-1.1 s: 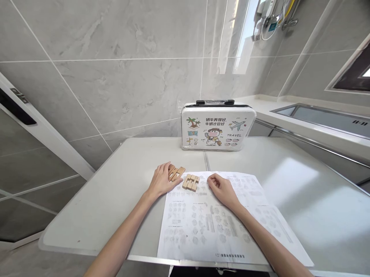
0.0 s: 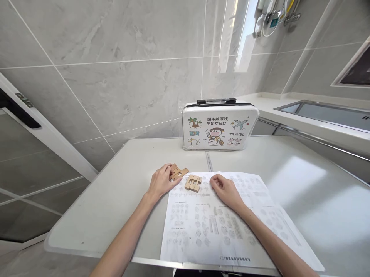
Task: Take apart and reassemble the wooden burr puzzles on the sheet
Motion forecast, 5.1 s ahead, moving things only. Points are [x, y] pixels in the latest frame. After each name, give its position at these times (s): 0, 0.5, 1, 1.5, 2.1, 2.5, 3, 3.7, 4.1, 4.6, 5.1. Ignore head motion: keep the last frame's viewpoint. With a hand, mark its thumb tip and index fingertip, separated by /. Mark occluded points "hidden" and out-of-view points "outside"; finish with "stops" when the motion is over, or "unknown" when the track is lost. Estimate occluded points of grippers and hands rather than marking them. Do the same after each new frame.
dark wooden slat puzzle: [178, 172] [177, 170] [178, 170] [177, 170] [177, 170] [179, 167] [211, 186] [214, 181] [210, 169] stops
left hand: [181, 178]/[174, 175] [177, 175]/[177, 171] [178, 175]/[175, 175] [176, 173]/[176, 171] [177, 174]/[179, 171] [181, 171]/[181, 168] [216, 182]/[213, 191] [213, 180]/[214, 178] [201, 171]/[202, 169] [201, 173]/[202, 166] [203, 175]/[204, 166]
right hand: [212, 181]/[212, 186] [212, 181]/[212, 186] [212, 181]/[213, 185] [213, 182]/[213, 186] [212, 182]/[212, 186] [212, 181]/[212, 186] [216, 173]/[209, 173] [226, 166]/[221, 170] [223, 168]/[219, 173] [216, 172]/[214, 180] [218, 171]/[213, 180]

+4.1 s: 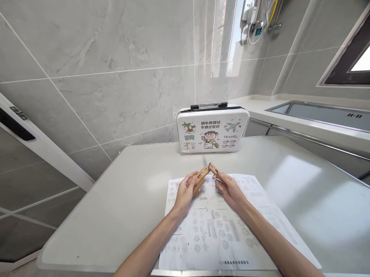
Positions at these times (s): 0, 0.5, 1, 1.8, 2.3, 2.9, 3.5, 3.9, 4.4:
left hand: [198, 176]/[199, 173] [197, 178]/[198, 171] [199, 179]/[200, 170] [200, 181]/[202, 170] [196, 178]/[199, 169] [196, 178]/[198, 171] [201, 183]/[204, 177] [199, 184]/[203, 178] [186, 172]/[191, 174]
right hand: [218, 171]/[215, 177] [212, 176]/[211, 183] [213, 175]/[210, 183] [212, 175]/[209, 184] [209, 177]/[206, 183] [208, 181]/[211, 192] [208, 180]/[212, 191] [206, 184]/[208, 194] [211, 177]/[209, 186]

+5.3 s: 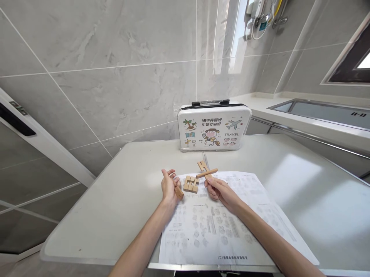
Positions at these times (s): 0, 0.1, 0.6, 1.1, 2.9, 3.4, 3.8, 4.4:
dark wooden slat puzzle: [205, 172] [205, 173] [200, 182] [210, 169] [193, 181] [201, 180] [203, 181] [196, 179]
left hand: [163, 168]/[173, 171] [165, 166]/[174, 172] [177, 159]/[186, 166] [192, 171]/[196, 176] unknown
right hand: [208, 178]/[206, 187] [208, 178]/[206, 187] [203, 189]/[203, 201] [211, 174]/[208, 183] [201, 190]/[205, 201] [205, 190]/[208, 201] [204, 191]/[207, 203] [193, 193]/[194, 206]

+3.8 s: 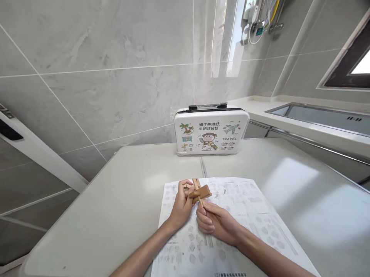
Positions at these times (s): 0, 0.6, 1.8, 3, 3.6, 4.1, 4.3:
dark wooden slat puzzle: [199, 192] [193, 195] [247, 185] stops
left hand: [193, 188]/[193, 186] [186, 180]/[186, 182] [147, 209]/[144, 198] [145, 227]/[141, 202] [159, 231]/[149, 207] [160, 228]/[152, 206] [161, 229]/[153, 208]
right hand: [201, 202]/[204, 215] [189, 204]/[191, 219] [243, 191]/[253, 203] [274, 212]/[246, 192] [229, 240]/[224, 214] [237, 236]/[235, 211] [239, 235]/[237, 211]

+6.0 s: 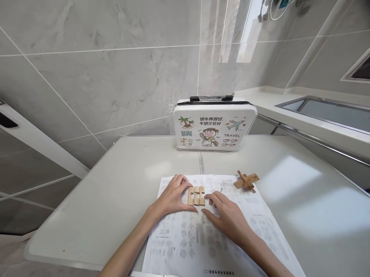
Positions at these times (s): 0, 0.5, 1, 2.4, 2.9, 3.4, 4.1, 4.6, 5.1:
light wooden block puzzle: [196, 195] [195, 189] [196, 187] [197, 187] [190, 180] [194, 181] [196, 186] [196, 189] [197, 191]
left hand: [199, 215]/[195, 189] [200, 199]/[196, 177] [203, 204]/[198, 181] [203, 204]/[199, 181] [197, 186]/[190, 171] [200, 188]/[192, 172] [203, 198]/[198, 179] [206, 202]/[201, 181] [203, 206]/[201, 178]
right hand: [206, 207]/[205, 201] [207, 188]/[203, 184] [202, 189]/[202, 187] [203, 190]/[202, 187] [199, 197]/[203, 192] [202, 192]/[199, 189] [205, 190]/[200, 186] [205, 189]/[200, 185] [204, 188]/[208, 202]

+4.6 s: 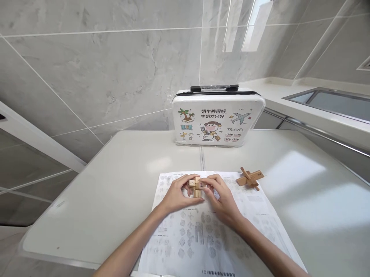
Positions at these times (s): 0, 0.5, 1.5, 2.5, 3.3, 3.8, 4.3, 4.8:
light wooden block puzzle: [195, 187] [196, 189] [231, 168] stops
left hand: [205, 201]/[200, 178] [202, 205]/[201, 175] [198, 187]/[199, 181] [197, 182]/[195, 189] [192, 181]/[192, 190] [191, 180]/[192, 189] [192, 181]/[192, 190] [196, 184]/[192, 189]
right hand: [205, 187]/[199, 182] [204, 186]/[208, 201] [229, 170]/[225, 175] [212, 179]/[211, 187] [217, 176]/[216, 187] [229, 171]/[229, 188] [239, 169]/[238, 188] [248, 170]/[246, 187]

